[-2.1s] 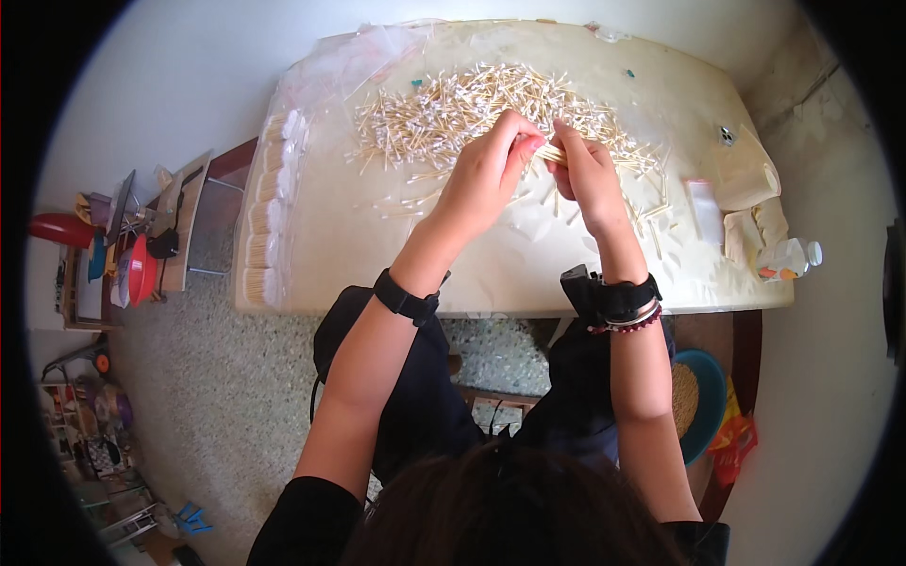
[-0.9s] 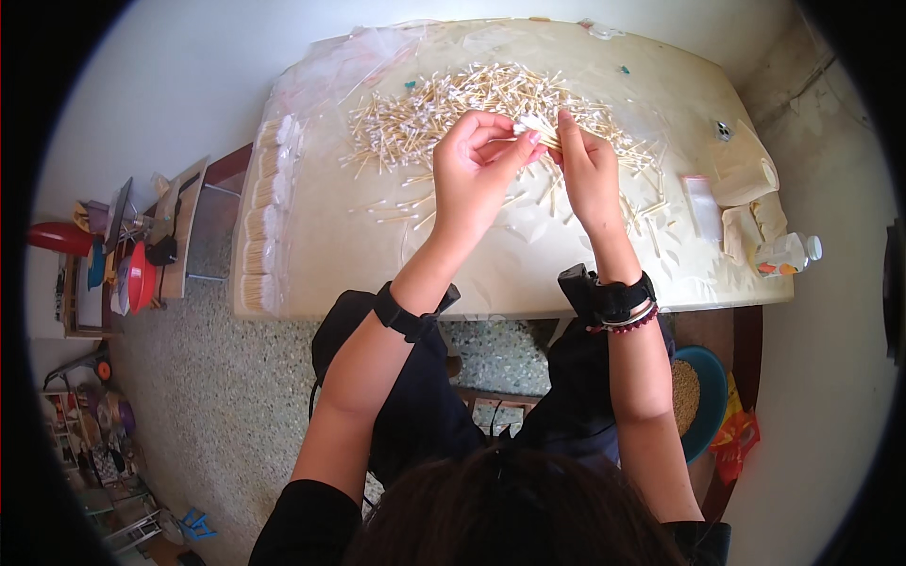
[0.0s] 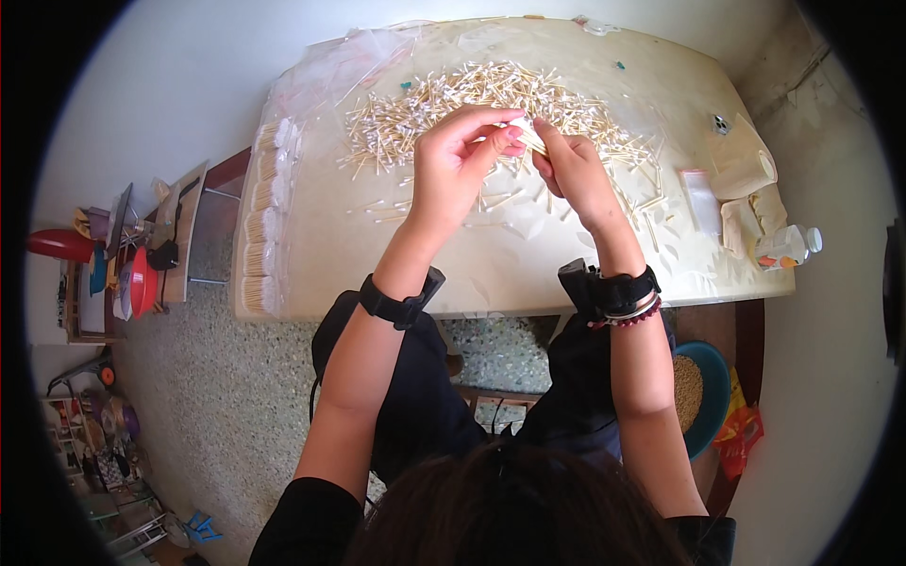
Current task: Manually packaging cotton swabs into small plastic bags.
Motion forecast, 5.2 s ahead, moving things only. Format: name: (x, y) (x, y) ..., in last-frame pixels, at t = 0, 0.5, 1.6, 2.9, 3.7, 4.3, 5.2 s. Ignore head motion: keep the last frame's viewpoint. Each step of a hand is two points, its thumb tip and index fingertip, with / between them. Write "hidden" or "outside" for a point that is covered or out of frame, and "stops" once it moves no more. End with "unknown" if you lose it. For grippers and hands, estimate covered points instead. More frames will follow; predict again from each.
aligned bundle of cotton swabs: (532, 139) (512, 165) (516, 164) (474, 181) (450, 244) (452, 253) (446, 248)
small clear plastic bag: (522, 221) hidden hidden hidden (438, 262) (443, 265) (432, 262)
left hand: (509, 130)/(516, 114) (503, 135)/(493, 135) (511, 135)/(501, 150) (423, 141)/(415, 157) (435, 253)/(430, 248) (433, 264)/(427, 251) (441, 265)/(440, 259)
right hand: (538, 121)/(549, 174) (507, 148)/(536, 194) (512, 147)/(526, 183) (471, 165)/(493, 200) (448, 225)/(465, 253) (452, 233)/(474, 250) (448, 242)/(458, 241)

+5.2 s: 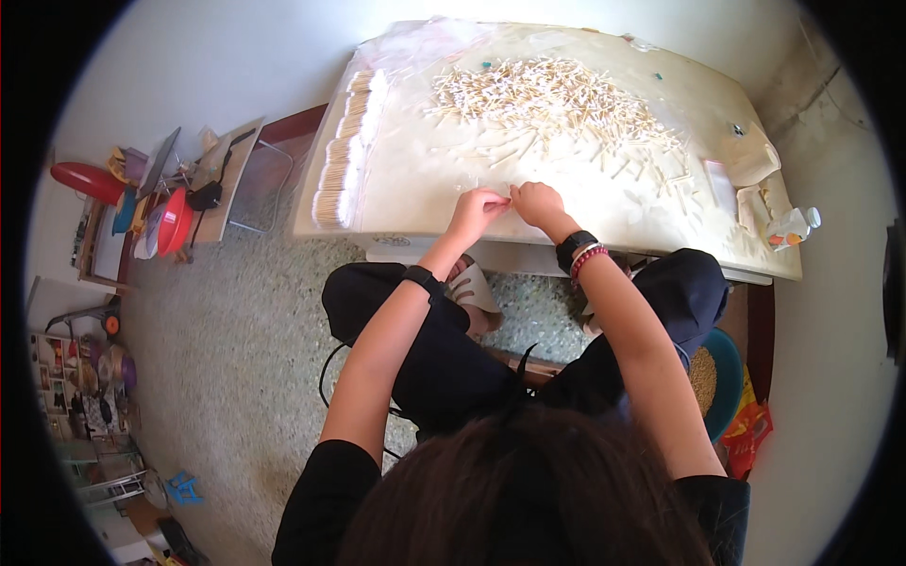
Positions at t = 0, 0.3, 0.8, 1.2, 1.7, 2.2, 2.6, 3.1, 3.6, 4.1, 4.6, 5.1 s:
aligned bundle of cotton swabs: (510, 200) (509, 200) (519, 206) (507, 204) (511, 205) (503, 204) (485, 203) (462, 203) (462, 201) (457, 204) (447, 199) (438, 195)
small clear plastic bag: (498, 207) (497, 208) (499, 203) (491, 200) (483, 197) (480, 197) (474, 192) (470, 194) (469, 191) (466, 195) (457, 191) (447, 186)
left hand: (508, 207)/(507, 203) (506, 210)/(507, 203) (508, 211)/(512, 198) (498, 210)/(501, 198) (500, 208)/(504, 201) (498, 208)/(503, 201) (497, 207)/(504, 183) (496, 205)/(500, 175) (495, 199)/(501, 176) (494, 202)/(502, 181) (489, 161)/(498, 148) (577, 152)/(575, 148)
right hand: (513, 193)/(520, 197) (514, 199)/(523, 196) (533, 212)/(525, 206) (520, 210)/(512, 203) (522, 208)/(521, 205) (511, 207)/(510, 203) (508, 203)/(505, 188) (503, 205)/(498, 184) (503, 201)/(501, 186) (538, 219)/(528, 211) (575, 226)/(561, 215) (562, 230)/(552, 214)

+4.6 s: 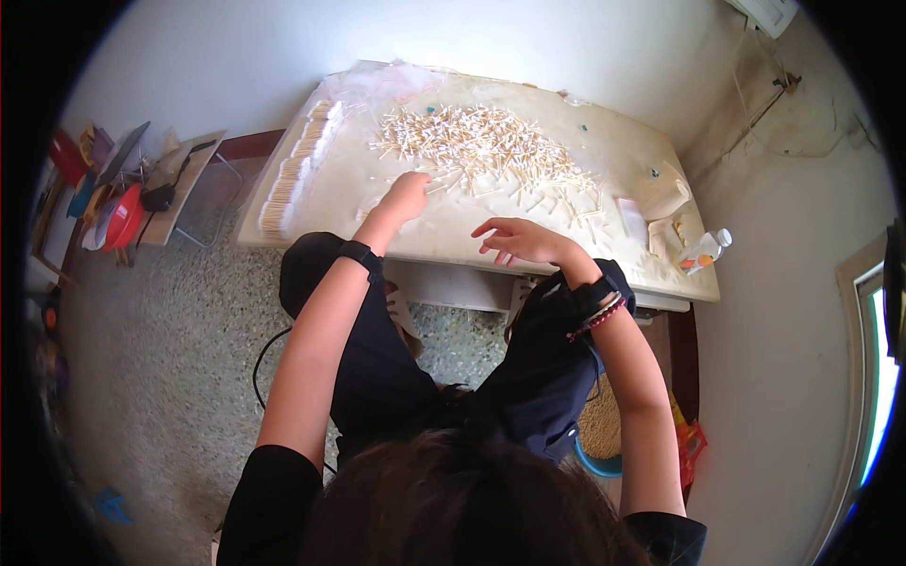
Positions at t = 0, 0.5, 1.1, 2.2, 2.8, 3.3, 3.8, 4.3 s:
loose handful of cotton swabs: hidden hidden hidden (478, 132) (476, 129) (480, 187) (485, 227) (482, 233)
left hand: (419, 189)/(428, 179) (494, 179)/(493, 177) (475, 201)/(469, 200) (477, 196)/(471, 196) (455, 166)/(444, 138) (476, 194)/(477, 180) (489, 229)/(488, 214) (473, 238)/(475, 225)
right hand: (488, 244)/(477, 236) (476, 247)/(469, 236) (491, 153)/(484, 132) (477, 132)/(472, 130) (494, 121)/(492, 118) (501, 182)/(498, 179) (501, 230)/(496, 221) (515, 246)/(506, 220)

